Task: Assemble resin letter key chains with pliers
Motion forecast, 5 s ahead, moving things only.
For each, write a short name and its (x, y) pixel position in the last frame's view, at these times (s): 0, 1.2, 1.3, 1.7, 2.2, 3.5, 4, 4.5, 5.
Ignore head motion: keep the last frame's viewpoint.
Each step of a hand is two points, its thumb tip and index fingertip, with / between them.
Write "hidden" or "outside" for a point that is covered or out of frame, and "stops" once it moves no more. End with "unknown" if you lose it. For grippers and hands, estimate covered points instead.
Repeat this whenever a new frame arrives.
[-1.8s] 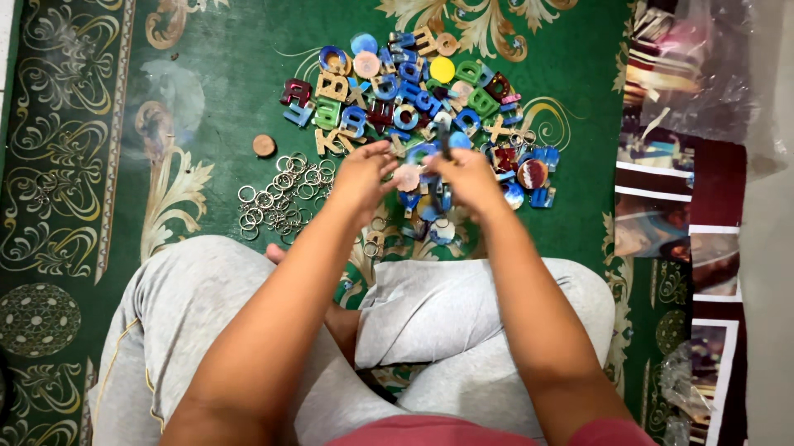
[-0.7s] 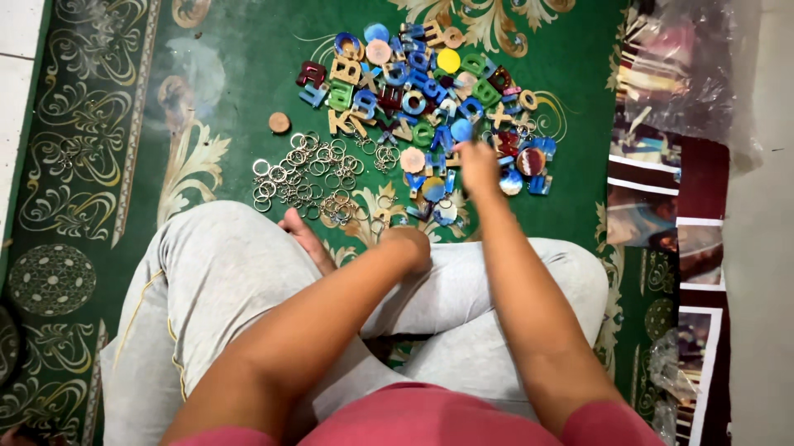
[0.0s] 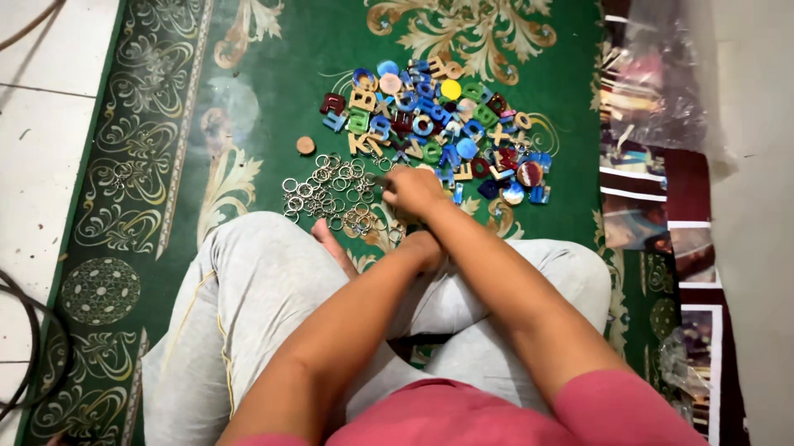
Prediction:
black pliers: (383, 182) (410, 159) (410, 162) (411, 164) (434, 147) (454, 137) (425, 162) (436, 148) (452, 132)
left hand: (446, 238)/(436, 241) (343, 155)/(342, 160) (348, 159)/(343, 163) (366, 151)/(356, 156) (394, 140)/(398, 145) (395, 128)/(400, 130) (405, 135)/(401, 130) (410, 141)/(405, 137) (405, 152)/(398, 142)
right hand: (384, 195)/(389, 191) (397, 169)/(398, 167) (400, 174)/(403, 174) (406, 176)/(406, 178) (418, 152)/(412, 142) (439, 146)/(436, 137) (415, 173)/(412, 167) (414, 140)/(417, 139) (431, 139)/(435, 132)

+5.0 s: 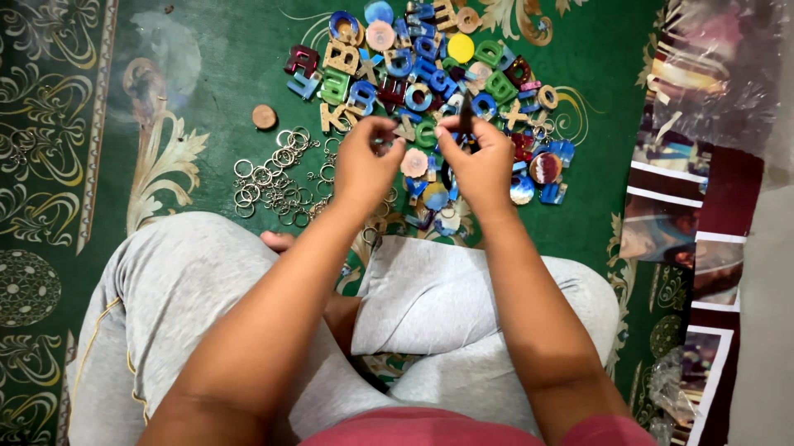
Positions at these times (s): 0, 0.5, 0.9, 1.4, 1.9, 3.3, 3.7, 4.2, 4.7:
black pliers: (465, 124) (448, 135) (448, 137) (453, 134) (463, 139) (441, 159) (443, 163) (435, 167) (434, 166)
metal key ring with chain: (395, 138) (421, 142) (421, 141) (426, 142) (420, 121) (410, 127) (412, 127) (407, 134) (408, 138)
left hand: (402, 143)/(395, 128) (421, 143)/(423, 136) (420, 143)/(420, 136) (425, 144)/(425, 136) (418, 123)/(424, 123) (408, 121)/(409, 123) (408, 122)/(411, 139) (399, 123)/(392, 152) (401, 128)/(391, 155)
right hand: (437, 130)/(442, 121) (425, 144)/(427, 130) (426, 145)/(426, 131) (433, 143)/(433, 130) (460, 162)/(451, 125) (430, 188)/(430, 185) (437, 182)/(425, 183) (427, 186)/(415, 188) (428, 191)/(421, 191)

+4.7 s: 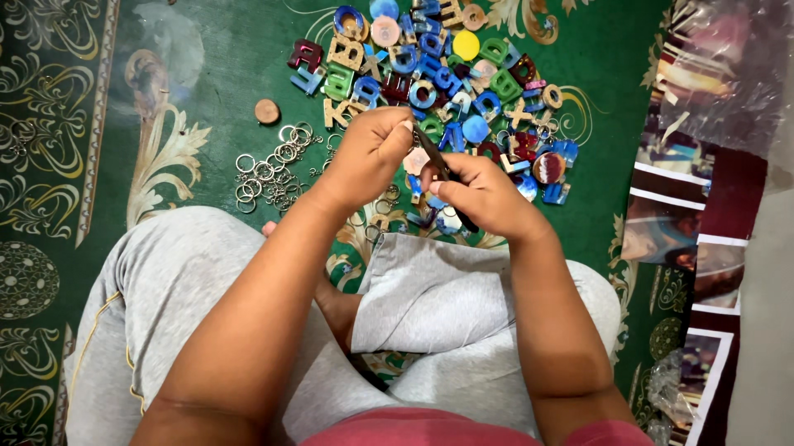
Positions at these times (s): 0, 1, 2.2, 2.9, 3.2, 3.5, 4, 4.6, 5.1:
black pliers: (439, 165) (460, 143) (460, 144) (452, 172) (451, 173) (452, 173) (455, 145) (448, 144) (445, 149)
gold and blue resin letter K: (335, 113) hidden hidden (397, 143) (402, 150) (404, 154) (417, 128) (421, 137) (413, 130)
metal key ring with chain: (413, 135) (427, 104) (429, 109) (419, 160) (418, 164) (419, 163) (422, 113) (419, 115) (415, 112)
left hand: (406, 126)/(396, 153) (346, 144)/(347, 133) (382, 110)/(385, 103) (416, 114)/(407, 152) (424, 118)/(408, 149) (425, 122)/(410, 150) (407, 100)/(414, 107) (420, 115)/(417, 114) (415, 108)/(417, 112)
right hand: (432, 189)/(425, 190) (447, 167)/(444, 165) (450, 169)/(446, 169) (449, 197)/(438, 195) (450, 200)/(438, 199) (450, 201)/(438, 200) (449, 173)/(440, 173) (447, 164)/(443, 171) (457, 173)/(439, 170)

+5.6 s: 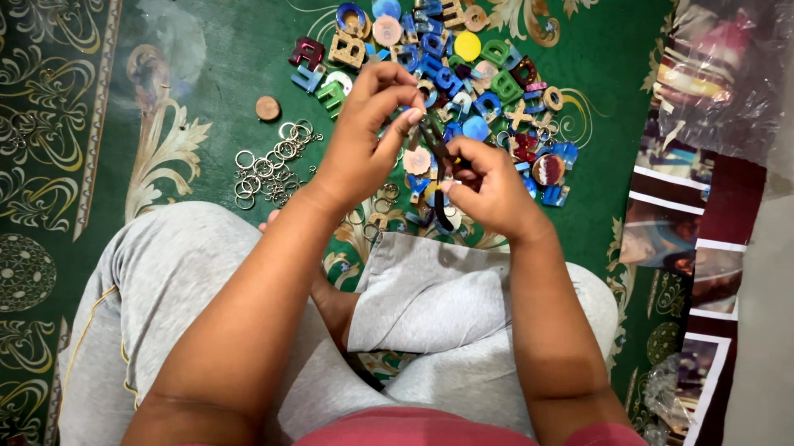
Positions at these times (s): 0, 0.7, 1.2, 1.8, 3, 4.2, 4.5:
black pliers: (440, 154) (443, 152) (445, 153) (443, 154) (441, 151) (456, 130) (468, 127)
gold and blue resin letter K: (414, 136) (418, 144) (421, 144) (419, 143) (421, 145) (429, 135) (438, 131)
metal key ring with chain: (418, 109) (426, 120) (426, 120) (426, 114) (421, 118) (411, 118) (407, 126)
left hand: (417, 111)/(421, 109) (427, 120)/(430, 123) (427, 120)/(429, 122) (423, 115)/(426, 122) (421, 117)/(428, 121) (408, 109)/(413, 112) (403, 122)/(410, 136)
right hand: (444, 184)/(455, 178) (431, 180)/(458, 183) (435, 175)/(449, 183) (434, 170)/(437, 180) (427, 173)/(446, 179) (430, 143)/(439, 130) (450, 136)/(450, 135)

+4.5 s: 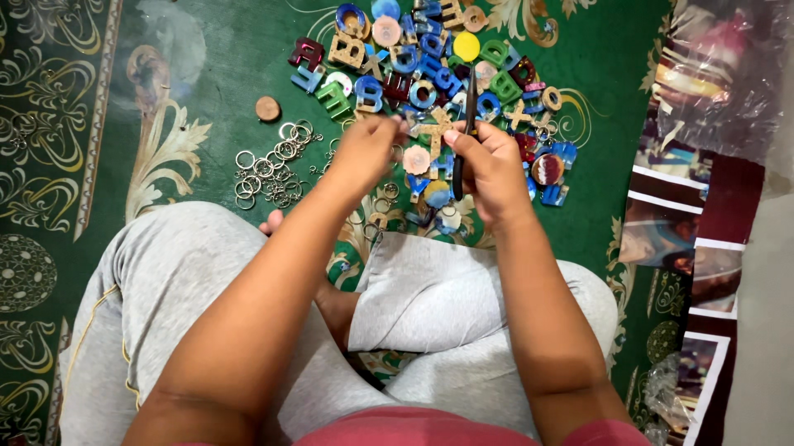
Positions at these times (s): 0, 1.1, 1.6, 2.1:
black pliers: (468, 126) (449, 127) (475, 120) (460, 126)
gold and blue resin letter K: (438, 130) (426, 136) (409, 120) (415, 125)
metal key ring with chain: (407, 125) (404, 123) (393, 89) (397, 90)
left hand: (403, 121)/(410, 135) (398, 100)/(423, 129) (340, 64)/(420, 71) (338, 63)/(428, 72)
right hand: (450, 135)/(450, 134) (425, 143)/(437, 133) (449, 127)/(457, 130) (429, 142)/(445, 136)

